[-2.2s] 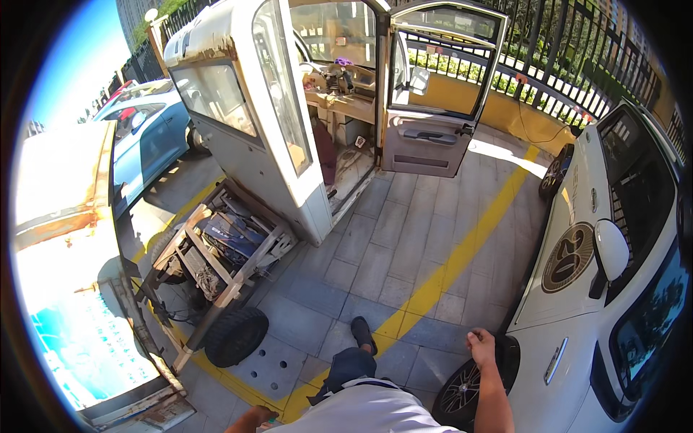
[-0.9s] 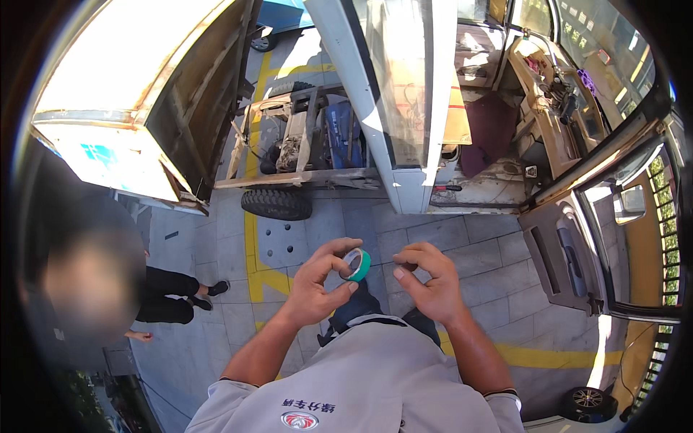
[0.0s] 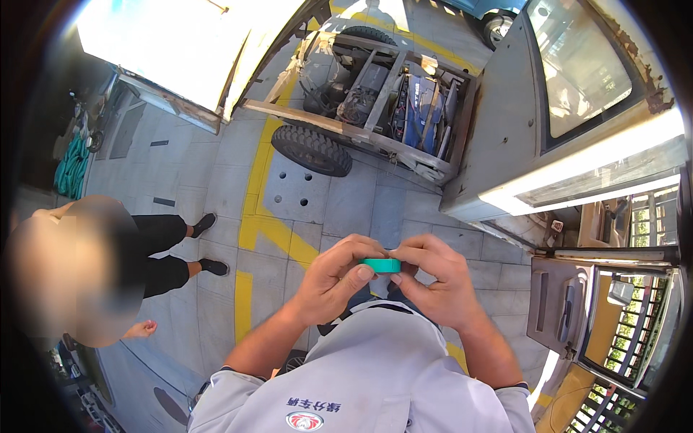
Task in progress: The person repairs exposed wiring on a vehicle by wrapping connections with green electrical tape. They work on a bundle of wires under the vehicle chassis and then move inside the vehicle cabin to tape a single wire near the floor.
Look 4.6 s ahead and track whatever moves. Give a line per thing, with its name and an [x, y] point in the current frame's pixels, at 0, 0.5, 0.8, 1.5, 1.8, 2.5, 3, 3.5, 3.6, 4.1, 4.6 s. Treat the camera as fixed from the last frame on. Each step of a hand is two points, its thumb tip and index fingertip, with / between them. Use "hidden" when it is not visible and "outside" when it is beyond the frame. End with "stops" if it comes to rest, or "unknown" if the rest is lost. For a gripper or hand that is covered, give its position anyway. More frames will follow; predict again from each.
roll of green electrical tape: [380, 265] [353, 257] [364, 267] [344, 256] [338, 233] [405, 126] [428, 114] [428, 114] [424, 109] stops
left hand: [373, 282]/[379, 261] [368, 282]/[361, 267] [376, 290]/[372, 273] [348, 277]/[344, 266] [339, 243]/[334, 238] [384, 139]/[377, 127] [364, 119]/[359, 113] [352, 117]/[347, 112] [353, 115]/[349, 112] [355, 112]/[355, 109] [353, 109]/[349, 109]
right hand: [398, 275]/[396, 257] [385, 265]/[383, 258] [392, 267]/[394, 262] [365, 255]/[371, 252] [368, 240]/[355, 227] [407, 133]/[406, 134] [431, 121]/[434, 124] [435, 121]/[437, 123] [434, 116]/[439, 117] [359, 113]/[362, 105] [369, 111]/[373, 107]

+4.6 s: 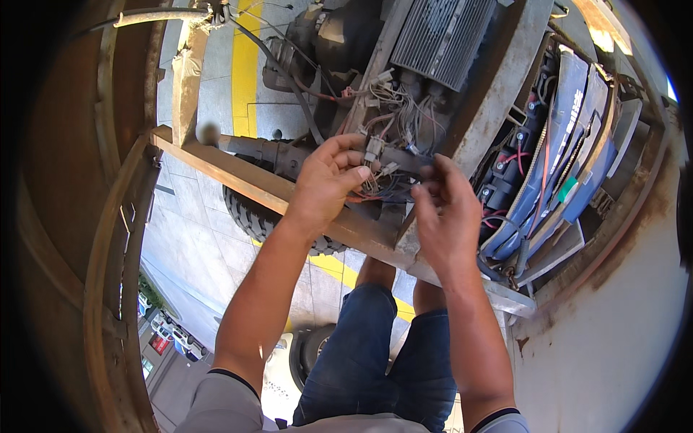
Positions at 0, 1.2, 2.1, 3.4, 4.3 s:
bundle of thin wires with connectors: [379, 169] [370, 180] stops
left hand: [370, 169]/[363, 139] [352, 178]/[346, 147] [359, 196]/[359, 180] [363, 195]/[364, 186] [357, 193]/[359, 187]
right hand: [418, 189]/[434, 160] [376, 201]/[373, 200] [382, 201]/[378, 195] [373, 201]/[373, 196] [365, 197]/[368, 187]

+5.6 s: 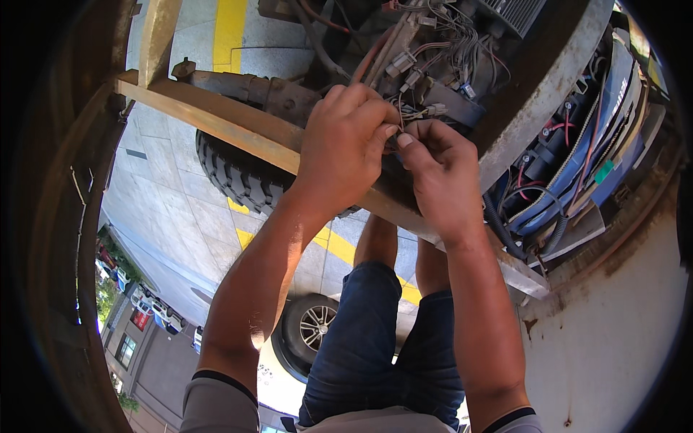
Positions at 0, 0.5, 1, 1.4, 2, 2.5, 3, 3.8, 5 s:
left hand: [382, 128]/[387, 120] [385, 136]/[396, 125] [393, 118]/[406, 114] [387, 137]/[397, 125] [385, 140]/[393, 132] [387, 139]/[393, 132] [383, 141]/[392, 133] [383, 136]/[392, 129] [455, 256]/[466, 232]
right hand: [402, 137]/[399, 142] [403, 146]/[402, 145] [413, 142]/[417, 135] [409, 145]/[415, 139] [402, 144]/[400, 149] [406, 140]/[411, 142] [407, 147]/[404, 149] [400, 140]/[410, 141] [593, 177]/[598, 174]

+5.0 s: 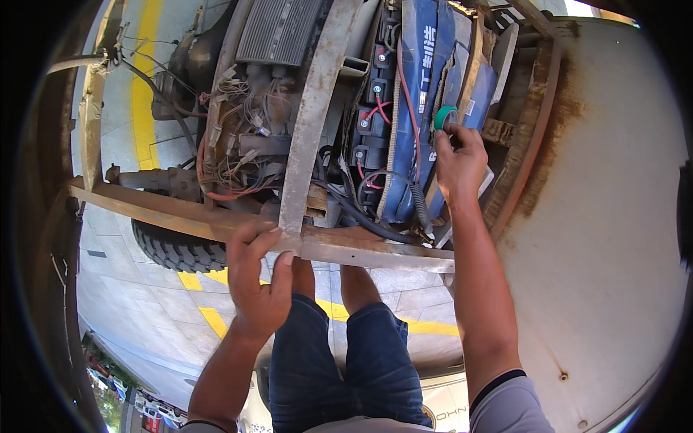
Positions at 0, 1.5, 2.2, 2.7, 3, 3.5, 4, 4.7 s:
roll of green electrical tape: [446, 119] [359, 323] [338, 345] [328, 347] [333, 350] [357, 345] [410, 239] [454, 121]
left hand: [285, 255]/[277, 233] [363, 330]/[348, 316] [337, 353]/[323, 344] [343, 354]/[315, 346] [342, 358]/[328, 342] [355, 346]/[358, 324] [306, 261]/[305, 260] [344, 255]/[341, 243]
right hand: [439, 135]/[446, 129] [382, 315]/[387, 317] [415, 339]/[368, 289] [368, 325]/[368, 317] [370, 352]/[354, 329] [367, 338]/[369, 331] [370, 380]/[371, 377] [440, 151]/[444, 128]

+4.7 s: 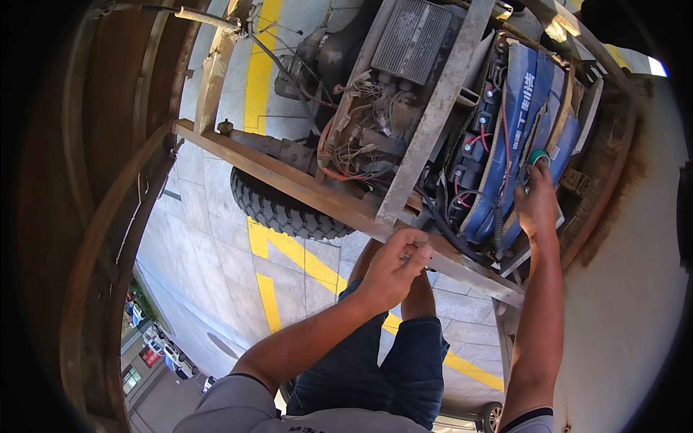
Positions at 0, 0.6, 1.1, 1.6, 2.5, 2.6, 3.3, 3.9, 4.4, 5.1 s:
strip of green tape: hidden [389, 224] [368, 247] [369, 212] [381, 180] [379, 180] [369, 180] [368, 182] [367, 182] [361, 185]
left hand: [426, 249]/[424, 241] [383, 246]/[379, 219] [358, 243]/[356, 234] [350, 219]/[349, 213] [357, 165]/[351, 178] [354, 166]/[350, 180] [351, 184]/[350, 181] [349, 191]/[341, 178] [349, 193]/[340, 182] [349, 193]/[345, 182]
right hand: [523, 186]/[530, 167] [401, 232]/[385, 215] [373, 259]/[361, 227] [375, 210]/[374, 208] [384, 179]/[378, 179] [381, 179]/[375, 180] [372, 179]/[365, 177] stops

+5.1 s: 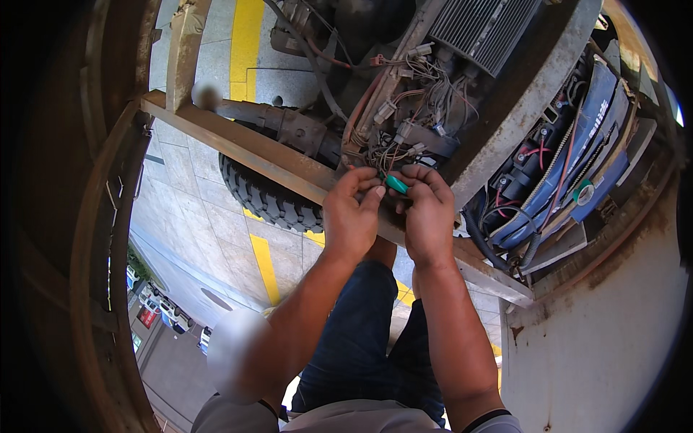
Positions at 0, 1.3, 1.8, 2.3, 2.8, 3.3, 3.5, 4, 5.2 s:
strip of green tape: [396, 185] [363, 182] [371, 174] [387, 181] [386, 179] [377, 178] [369, 176] [387, 175] hidden
right hand: [413, 185]/[402, 169] [379, 175]/[384, 186] [387, 181]/[394, 179] [401, 189]/[407, 166] [395, 178]/[393, 178] [391, 177]/[387, 182] [382, 173]/[384, 184] [392, 175]/[390, 178] [382, 172]/[391, 176]

